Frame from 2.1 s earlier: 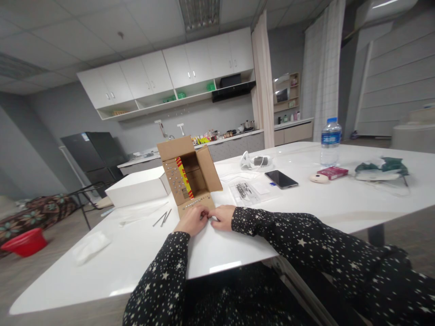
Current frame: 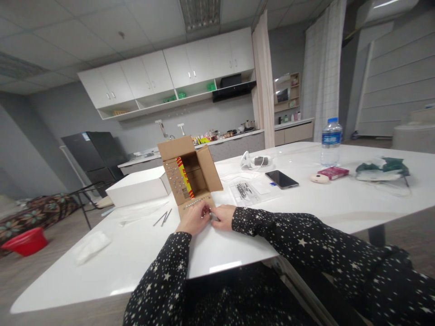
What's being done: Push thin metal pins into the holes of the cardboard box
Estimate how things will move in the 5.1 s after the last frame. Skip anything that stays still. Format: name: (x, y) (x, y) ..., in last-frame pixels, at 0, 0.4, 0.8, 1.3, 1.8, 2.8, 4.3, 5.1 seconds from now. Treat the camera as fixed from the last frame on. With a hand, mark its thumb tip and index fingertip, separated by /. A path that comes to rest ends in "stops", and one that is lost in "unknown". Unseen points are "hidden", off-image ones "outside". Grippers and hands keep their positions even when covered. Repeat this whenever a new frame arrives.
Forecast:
left hand: (207, 214)/(209, 211) (206, 215)/(209, 213) (205, 206)/(206, 206) (201, 201)/(202, 200) (203, 201)/(204, 200) (201, 201)/(202, 198) (202, 202)/(202, 201) (199, 203)/(200, 201)
right hand: (213, 223)/(213, 216) (213, 223)/(210, 214) (213, 224)/(209, 218) (213, 224)/(209, 218) (213, 224)/(208, 218) (213, 224)/(209, 219) (212, 224)/(209, 219) (217, 215)/(209, 211)

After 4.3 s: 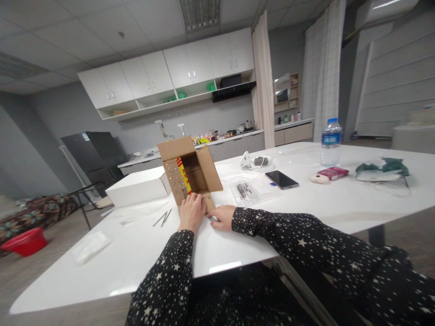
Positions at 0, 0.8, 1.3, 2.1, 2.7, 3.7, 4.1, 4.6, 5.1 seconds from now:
bunch of thin metal pins: (212, 217) (216, 211) (223, 203) (215, 214) (212, 215) (207, 213) (203, 215) (207, 212) (209, 211)
left hand: (203, 202)/(203, 201) (199, 203)/(200, 201) (192, 202)/(193, 200) (185, 211)/(187, 203) (185, 210)/(187, 203) (176, 207)/(181, 200) stops
right hand: (213, 224)/(209, 219) (217, 215)/(210, 211) (224, 205)/(221, 206) (213, 219)/(213, 217) (211, 220)/(211, 218) (207, 215)/(204, 216) (201, 218)/(200, 219) (204, 215)/(205, 216) (207, 213)/(207, 215)

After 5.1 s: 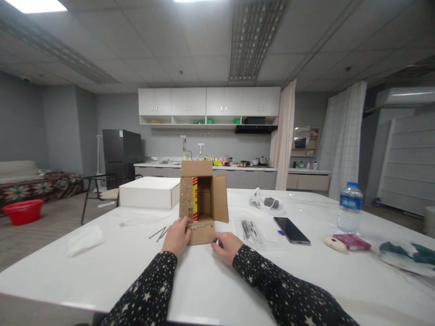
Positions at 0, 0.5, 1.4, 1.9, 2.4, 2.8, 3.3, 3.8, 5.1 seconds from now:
bunch of thin metal pins: (217, 243) (219, 241) (217, 243) (218, 245) (215, 245) (206, 250) (211, 248) stops
right hand: (214, 245)/(213, 247) (216, 245)/(215, 247) (214, 248)/(213, 249) (215, 249)/(213, 251) (212, 250)/(210, 251) (203, 253)/(203, 253) (208, 251)/(206, 253) stops

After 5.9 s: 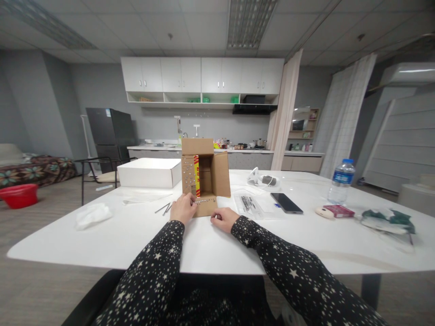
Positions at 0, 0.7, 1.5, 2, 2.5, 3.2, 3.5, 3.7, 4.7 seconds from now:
left hand: (194, 203)/(194, 202) (195, 193)/(195, 191) (206, 212)/(208, 212) (207, 215)/(210, 216) (205, 210)/(207, 207) (193, 203)/(195, 200) (193, 202)/(195, 200) (193, 202)/(196, 199) (195, 197)/(195, 197)

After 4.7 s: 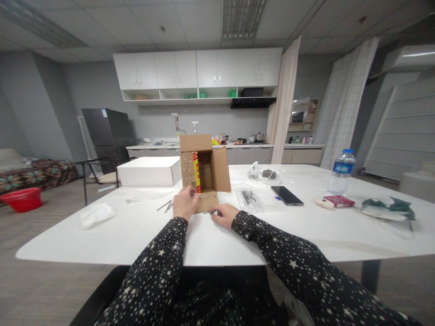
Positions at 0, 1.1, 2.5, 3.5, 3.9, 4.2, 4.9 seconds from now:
left hand: (196, 194)/(196, 193) (209, 204)/(211, 203) (210, 211)/(208, 212) (207, 212)/(211, 214) (207, 212)/(209, 215) (208, 209)/(209, 210) (197, 201)/(196, 198)

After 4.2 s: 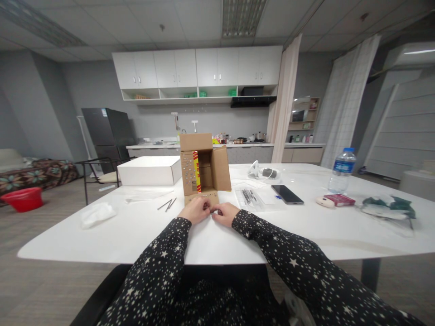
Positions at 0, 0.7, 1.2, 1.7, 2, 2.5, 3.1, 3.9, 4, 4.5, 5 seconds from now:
left hand: (209, 208)/(209, 209) (197, 200)/(197, 198) (198, 199)/(197, 197) (199, 193)/(198, 193) (209, 199)/(207, 200) (211, 205)/(211, 205) (210, 208)/(212, 208) (197, 198)/(195, 194) (197, 199)/(195, 196) (195, 198)/(194, 196) (191, 199)/(192, 196)

